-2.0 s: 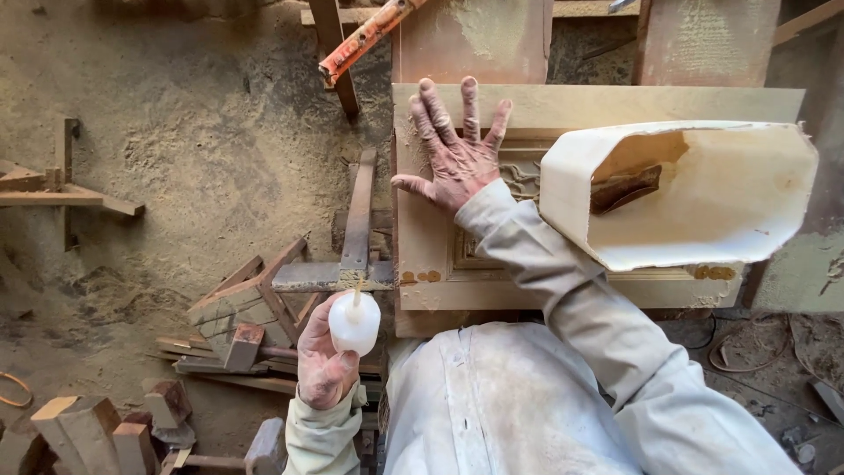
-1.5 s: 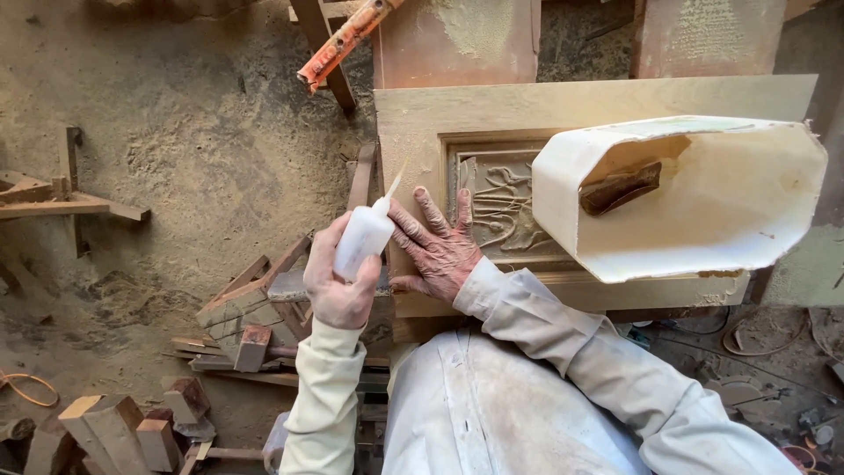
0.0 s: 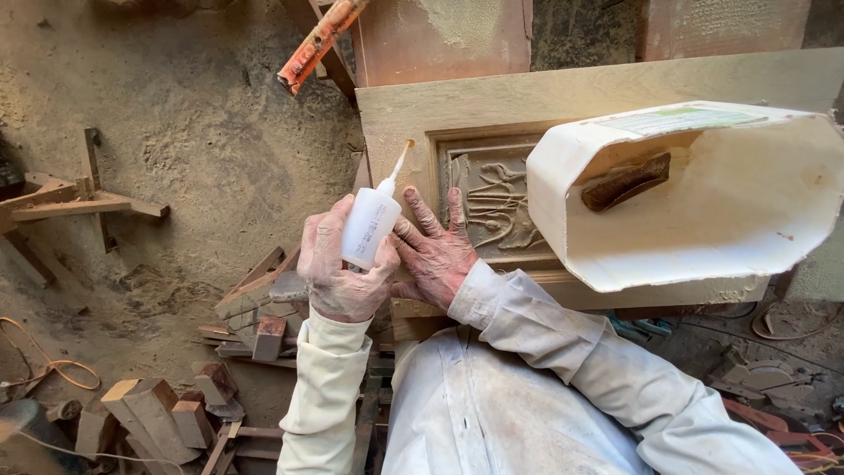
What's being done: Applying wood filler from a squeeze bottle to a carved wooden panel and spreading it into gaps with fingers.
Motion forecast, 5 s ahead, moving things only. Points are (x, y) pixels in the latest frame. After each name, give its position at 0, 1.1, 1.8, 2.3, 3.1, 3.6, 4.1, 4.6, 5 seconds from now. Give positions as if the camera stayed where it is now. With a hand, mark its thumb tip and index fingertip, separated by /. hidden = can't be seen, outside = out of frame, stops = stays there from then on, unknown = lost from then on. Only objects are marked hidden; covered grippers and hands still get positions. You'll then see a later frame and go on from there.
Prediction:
white squeeze bottle with long nozzle: (371, 226) (359, 227) (346, 229) (330, 220) (351, 284) (464, 365) (501, 431) (469, 423) (616, 398)
white cut-open plastic container: (684, 194) (684, 194) (684, 194) (684, 194) (594, 200) (537, 208) stops
left hand: (388, 236)/(349, 197) (378, 236)/(338, 198) (363, 235)/(323, 201) (347, 224)/(316, 197) (365, 316)/(324, 245) (488, 373)/(405, 355) (531, 449)/(443, 419) (497, 429)/(429, 416) (643, 413)/(565, 378)
right hand: (384, 296)/(383, 229) (383, 298)/(374, 220) (388, 296)/(370, 218) (411, 321)/(403, 266) (699, 267)/(754, 213) (786, 259)/(799, 231) (526, 118)/(522, 121) (604, 239)/(618, 242) (834, 108)/(838, 108)

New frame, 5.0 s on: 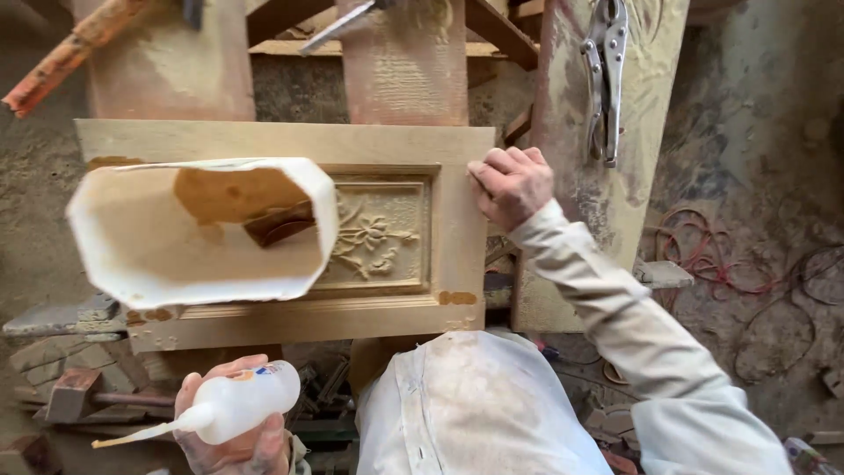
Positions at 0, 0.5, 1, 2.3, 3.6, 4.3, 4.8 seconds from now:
white squeeze bottle with long nozzle: (244, 401) (314, 369) (340, 350) (408, 302) (444, 247) (429, 247) (450, 236)
left hand: (273, 415)/(185, 381) (344, 386)/(264, 343) (369, 370)/(300, 322) (431, 324)/(387, 281) (453, 259)/(432, 213) (441, 259)/(414, 214) (458, 251)/(437, 203)
right hand: (471, 168)/(473, 169) (436, 256)/(454, 171) (445, 247)/(474, 165) (447, 255)/(434, 171) (454, 308)/(445, 244) stops

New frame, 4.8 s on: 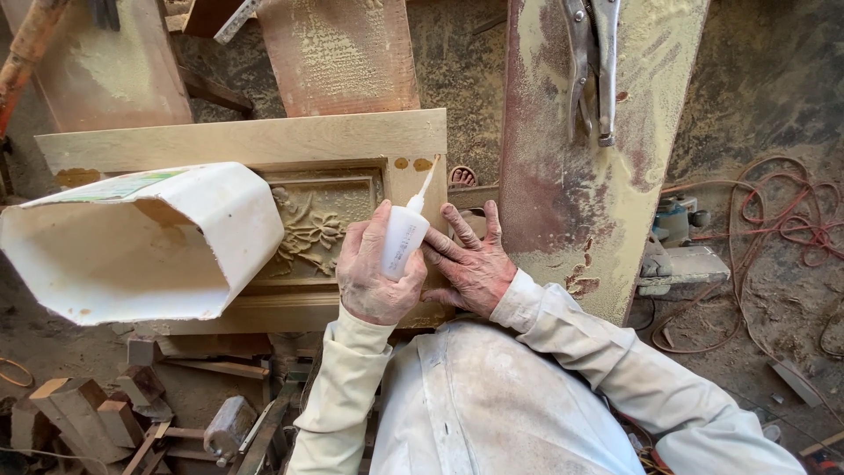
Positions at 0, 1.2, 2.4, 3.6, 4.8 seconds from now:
white squeeze bottle with long nozzle: (404, 239) (182, 238) (185, 289) (165, 272) (170, 260)
white cut-open plastic container: (140, 241) (140, 241) (677, 246) (581, 245) (581, 245)
left hand: (416, 253)/(386, 204) (204, 251)/(143, 216) (205, 300)/(150, 287) (185, 283)/(142, 258) (187, 274)/(147, 243)
right hand: (426, 300)/(413, 240) (406, 277)/(416, 229) (707, 337)/(724, 337) (673, 233)/(664, 222) (299, 220)/(322, 144)

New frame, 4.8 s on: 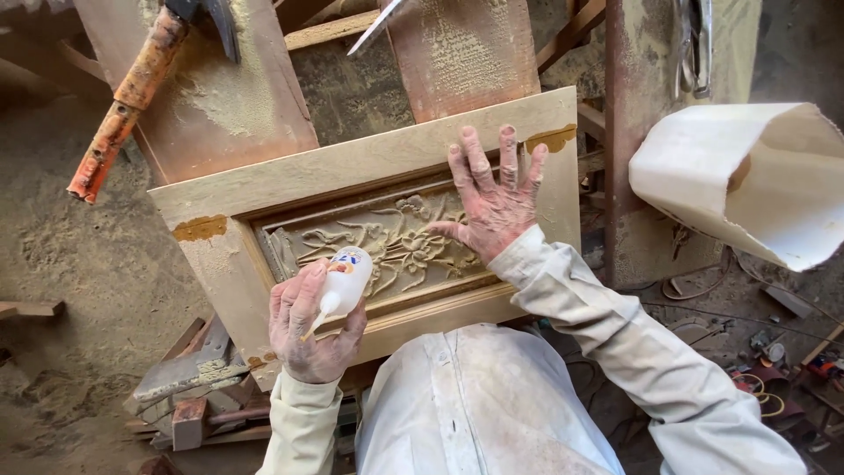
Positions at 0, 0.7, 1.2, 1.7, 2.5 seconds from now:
white squeeze bottle with long nozzle: (344, 281) (349, 275) (362, 254) (372, 249) (374, 252)
left hand: (359, 293)/(323, 267) (365, 288)/(328, 259) (383, 265)/(337, 227) (395, 260)/(355, 221) (399, 261)/(359, 226)
right hand: (421, 224)/(447, 140) (414, 234)/(440, 148) (405, 237)/(430, 156) (423, 206)/(458, 127) (506, 268)/(558, 207)

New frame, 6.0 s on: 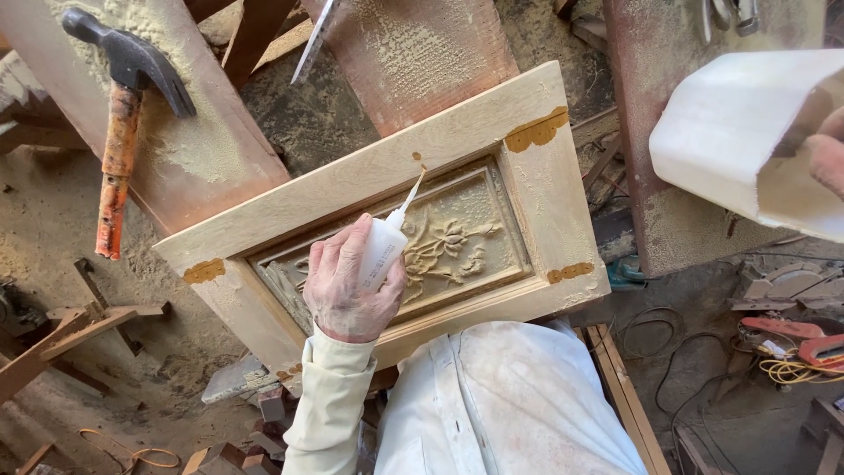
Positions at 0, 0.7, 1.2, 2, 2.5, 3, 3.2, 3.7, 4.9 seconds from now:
white squeeze bottle with long nozzle: (378, 252) (356, 243) (363, 245) (323, 282) (323, 285) (327, 286) (332, 284) (332, 297) (327, 297)
left hand: (393, 253)/(365, 219) (377, 262)/(324, 213) (391, 256)/(337, 218) (351, 294)/(285, 267) (354, 297)/(290, 269) (354, 307)/(294, 269) (358, 301)/(298, 271) (363, 313)/(297, 285) (352, 314)/(290, 285)
right hand: (797, 165)/(803, 143) (774, 156)/(824, 126) unknown

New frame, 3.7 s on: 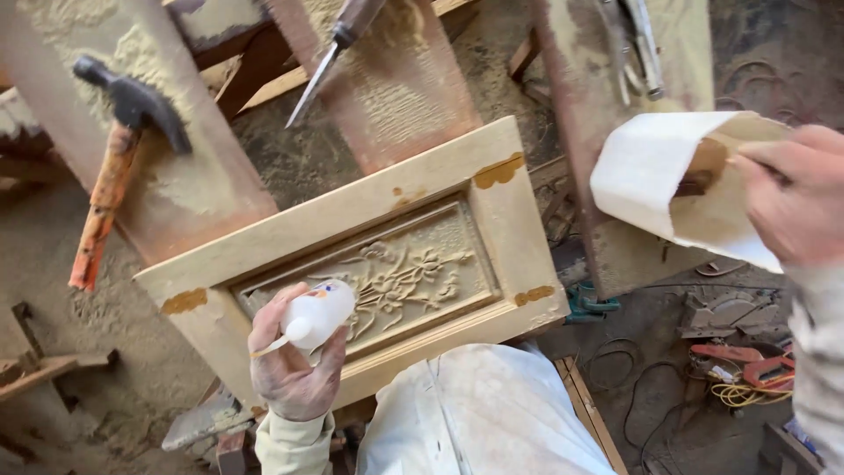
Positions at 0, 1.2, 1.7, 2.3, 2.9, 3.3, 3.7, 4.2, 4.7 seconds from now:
white squeeze bottle with long nozzle: (318, 313) (312, 315) (330, 306) (328, 306) (351, 282) (361, 279) (356, 277) (383, 208) (176, 324)
left hand: (346, 329)/(286, 301) (335, 331)/(278, 303) (350, 321)/(298, 293) (349, 321)/(297, 291) (371, 291)/(336, 255) (378, 282)/(356, 249) (371, 287)/(342, 248) (400, 217)/(365, 185) (219, 310)/(158, 312)
right hand: (739, 152)/(735, 140) (418, 236)/(408, 191) (394, 242)/(383, 197) (419, 246)/(419, 179) (387, 294)/(386, 246) (404, 287)/(405, 251) (410, 282)/(411, 249) (414, 275)/(411, 250) (472, 286)/(471, 264)

